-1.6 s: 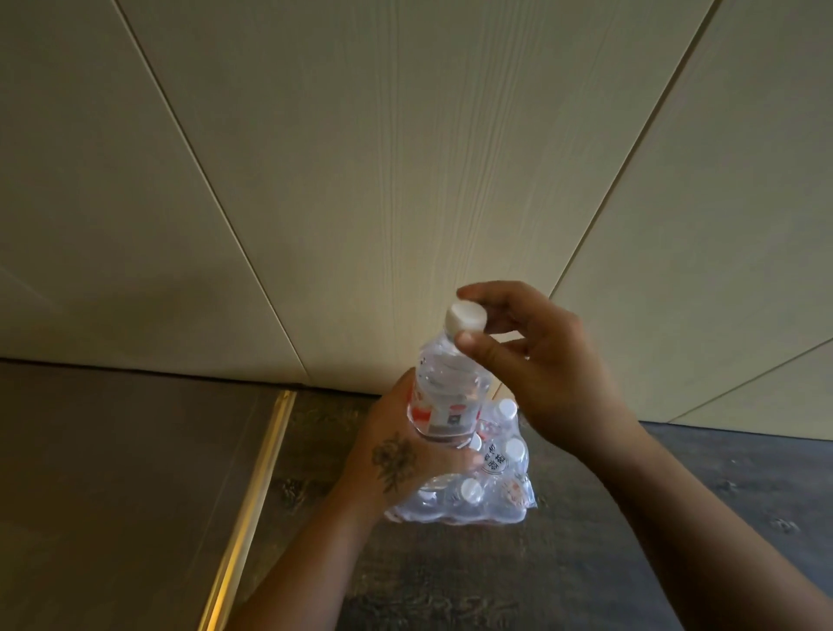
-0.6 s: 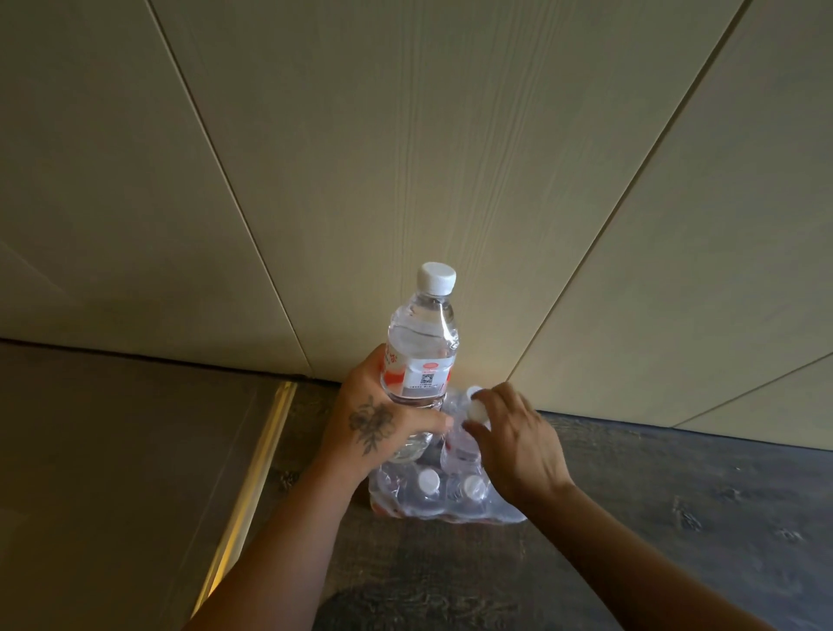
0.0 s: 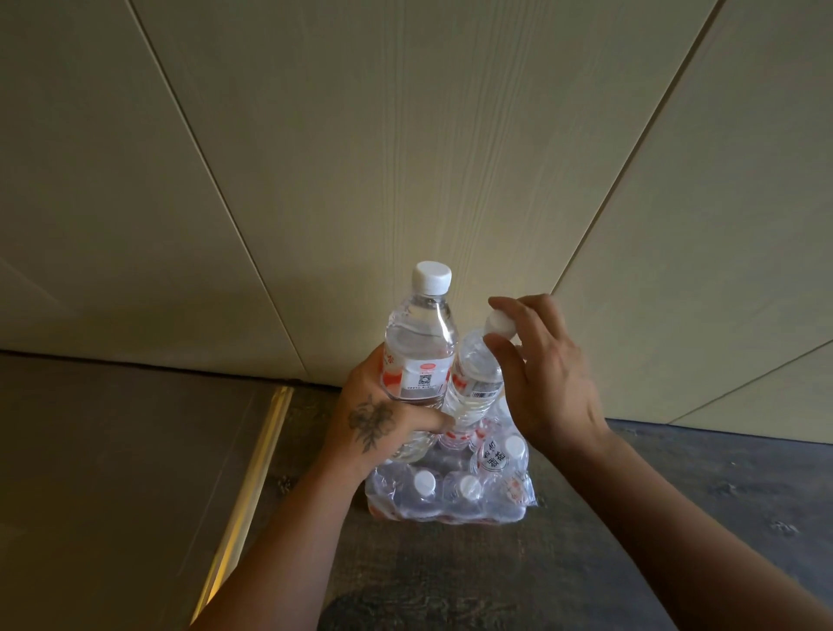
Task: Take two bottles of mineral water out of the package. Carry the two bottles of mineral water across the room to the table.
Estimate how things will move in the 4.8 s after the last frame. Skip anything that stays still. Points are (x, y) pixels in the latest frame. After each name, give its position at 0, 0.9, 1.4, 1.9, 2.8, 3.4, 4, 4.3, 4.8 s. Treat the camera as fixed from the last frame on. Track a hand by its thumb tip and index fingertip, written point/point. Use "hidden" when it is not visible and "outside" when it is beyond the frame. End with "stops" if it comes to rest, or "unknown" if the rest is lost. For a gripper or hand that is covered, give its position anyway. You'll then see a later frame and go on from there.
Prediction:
clear water bottle with red and white label: (419, 368) (423, 370) (437, 357) hidden hidden hidden hidden hidden hidden
clear water bottle with red and white label: (476, 377) (479, 384) (545, 367) hidden hidden hidden hidden hidden hidden
left hand: (451, 423)/(430, 369) (463, 427)/(439, 379) (502, 429)/(468, 356) unknown
right hand: (497, 336)/(498, 302) (448, 409)/(467, 352) (529, 397)/(533, 369) unknown

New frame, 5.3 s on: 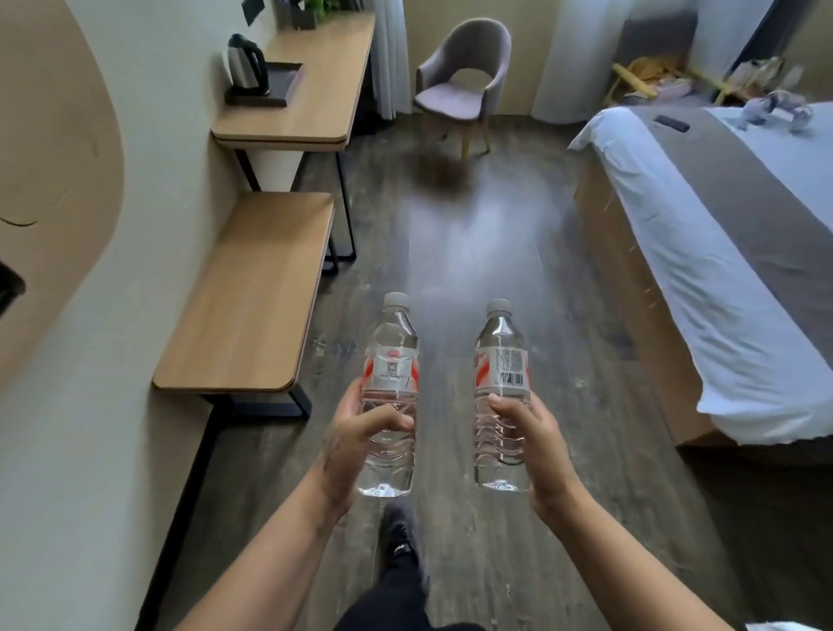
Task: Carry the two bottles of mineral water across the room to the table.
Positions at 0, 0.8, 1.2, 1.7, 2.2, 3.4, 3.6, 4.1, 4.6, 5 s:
clear water bottle with red and white label: (389, 396) (427, 105) (413, 65) (404, 16) outside outside outside outside outside outside
clear water bottle with red and white label: (501, 397) (481, 115) (459, 65) (446, 21) outside outside outside outside outside outside
left hand: (408, 426)/(403, 379) (438, 109)/(433, 106) (421, 65)/(417, 67) (409, 16)/(410, 21) outside outside outside outside outside/(345, 1) outside/(331, 5)
right hand: (490, 404)/(486, 391) (478, 108)/(474, 123) (455, 58)/(454, 73) (442, 15)/(442, 31) outside/(432, 1) outside outside outside outside outside/(339, 1)

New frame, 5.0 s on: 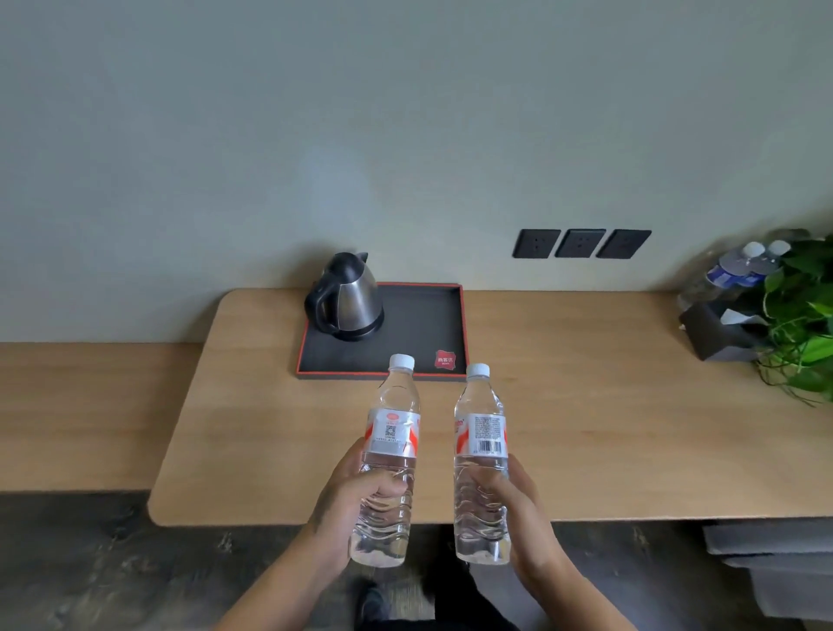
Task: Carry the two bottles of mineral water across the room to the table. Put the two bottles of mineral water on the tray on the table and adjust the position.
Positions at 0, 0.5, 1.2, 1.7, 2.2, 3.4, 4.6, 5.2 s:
clear water bottle with red and white label: (389, 461) (425, 379) (426, 318) (428, 273) (425, 287) (415, 271) (423, 268) (424, 271)
clear water bottle with red and white label: (482, 464) (499, 369) (476, 329) (459, 270) (454, 284) (452, 267) (452, 271) (448, 273)
left hand: (404, 493)/(405, 445) (444, 399)/(439, 369) (436, 340)/(433, 321) (436, 300)/(426, 271) (427, 309)/(422, 282) (411, 251)/(407, 245) (436, 243)/(410, 242) (435, 239)/(418, 244)
right hand: (471, 472)/(467, 463) (497, 373)/(487, 370) (467, 345)/(474, 329) (453, 291)/(460, 264) (450, 303)/(454, 275) (456, 247)/(450, 236) (459, 254)/(453, 240) (441, 246)/(463, 237)

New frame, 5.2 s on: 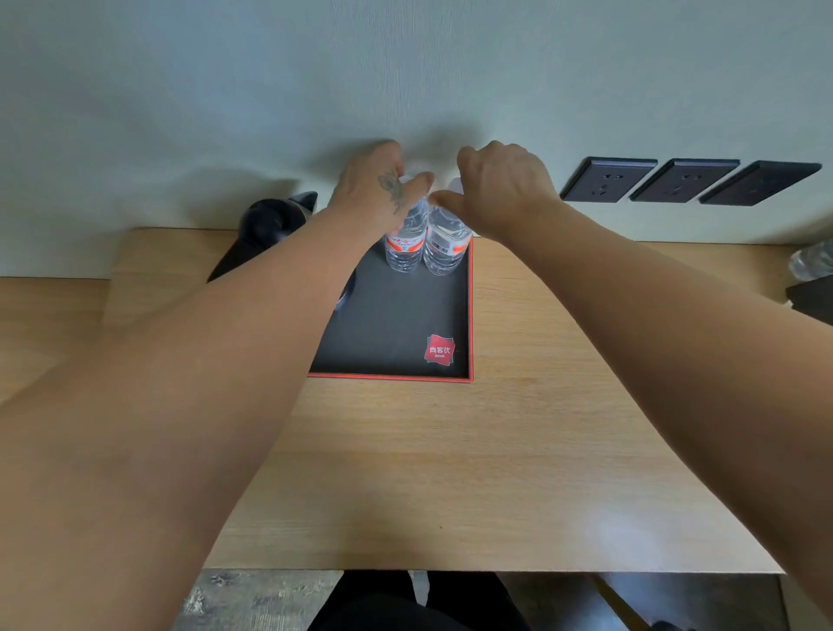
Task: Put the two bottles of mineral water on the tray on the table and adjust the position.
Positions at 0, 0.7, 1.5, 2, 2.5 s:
left hand: (428, 173)/(398, 181) (437, 176)/(402, 182) (423, 217)/(413, 190) (428, 215)/(416, 189) (423, 230)/(402, 186)
right hand: (438, 188)/(479, 167) (439, 165)/(486, 180) (455, 196)/(475, 183) (462, 192)/(481, 178) (472, 215)/(502, 176)

